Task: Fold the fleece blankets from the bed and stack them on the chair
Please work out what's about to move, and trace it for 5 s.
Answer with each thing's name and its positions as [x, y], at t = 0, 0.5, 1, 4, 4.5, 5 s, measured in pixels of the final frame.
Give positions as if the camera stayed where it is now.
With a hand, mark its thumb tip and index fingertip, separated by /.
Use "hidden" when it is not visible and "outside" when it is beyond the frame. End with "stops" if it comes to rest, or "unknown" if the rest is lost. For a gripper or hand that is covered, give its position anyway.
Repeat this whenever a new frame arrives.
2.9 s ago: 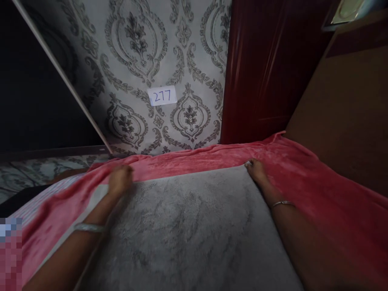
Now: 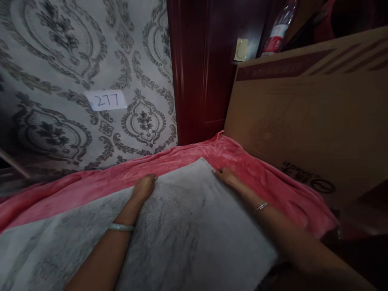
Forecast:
grey fleece blanket: [152, 228] [150, 227] [150, 230] [157, 243] [154, 243] [153, 241]
right hand: [213, 170]/[216, 175] [218, 174]/[219, 177] [227, 182]/[227, 185] [207, 166]/[211, 169] [218, 178]/[222, 181] [228, 189]/[233, 190]

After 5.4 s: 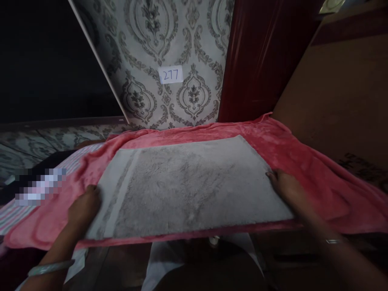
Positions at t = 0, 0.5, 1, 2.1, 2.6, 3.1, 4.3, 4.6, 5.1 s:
left hand: [94, 191]/[93, 195] [172, 153]/[171, 146] [175, 157]/[175, 150] [181, 157]/[178, 150] [142, 155]/[140, 151] [140, 158]/[140, 153] [140, 152]/[139, 150] [161, 164]/[162, 156] [163, 170]/[165, 161]
right hand: [269, 174]/[273, 177] [182, 166]/[180, 153] [238, 148]/[239, 142] [226, 146]/[227, 140] [226, 147]/[227, 142] [202, 145]/[205, 139] [237, 148]/[240, 142] [176, 175]/[175, 163] [257, 173]/[259, 162]

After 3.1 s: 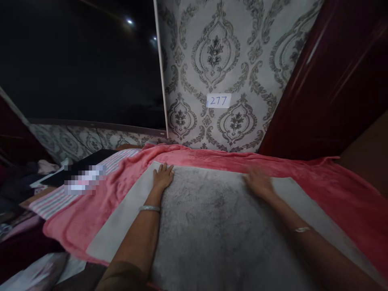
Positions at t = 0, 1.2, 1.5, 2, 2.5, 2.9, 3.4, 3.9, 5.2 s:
left hand: [172, 172]/[172, 166] [174, 166]/[172, 163] [194, 186]/[195, 177] [196, 194]/[197, 183] [206, 216]/[210, 199] [206, 228]/[208, 207] [209, 231]/[212, 210] [172, 215]/[169, 196] [168, 177]/[167, 168]
right hand: [243, 175]/[246, 169] [295, 193]/[299, 186] [212, 207]/[211, 191] [331, 241]/[332, 224] [237, 252]/[234, 222] [336, 281]/[333, 254] [300, 252]/[299, 225] [202, 218]/[203, 198] [185, 179]/[188, 170]

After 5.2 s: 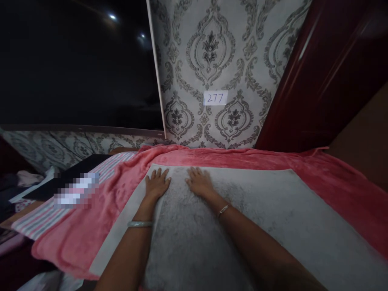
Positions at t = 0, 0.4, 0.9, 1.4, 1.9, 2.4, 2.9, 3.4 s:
left hand: [168, 178]/[167, 170] [169, 177]/[167, 169] [188, 184]/[186, 173] [202, 211]/[201, 195] [215, 235]/[214, 212] [215, 242]/[215, 220] [179, 215]/[177, 197] [173, 176]/[169, 169]
right hand: [187, 179]/[189, 170] [290, 188]/[288, 182] [233, 212]/[229, 193] [331, 257]/[322, 232] [235, 263]/[224, 230] outside [220, 221]/[212, 201] [204, 200]/[202, 187]

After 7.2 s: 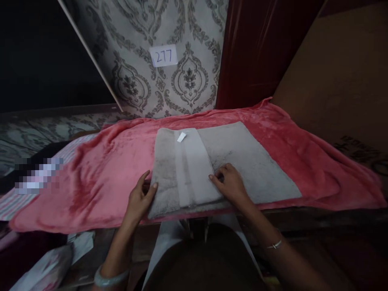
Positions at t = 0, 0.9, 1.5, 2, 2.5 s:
left hand: [157, 182]/[150, 171] [155, 166]/[152, 161] unknown
right hand: [211, 176]/[215, 179] [210, 171]/[210, 172] [202, 146]/[198, 139] [202, 146]/[198, 138] [207, 171]/[207, 154]

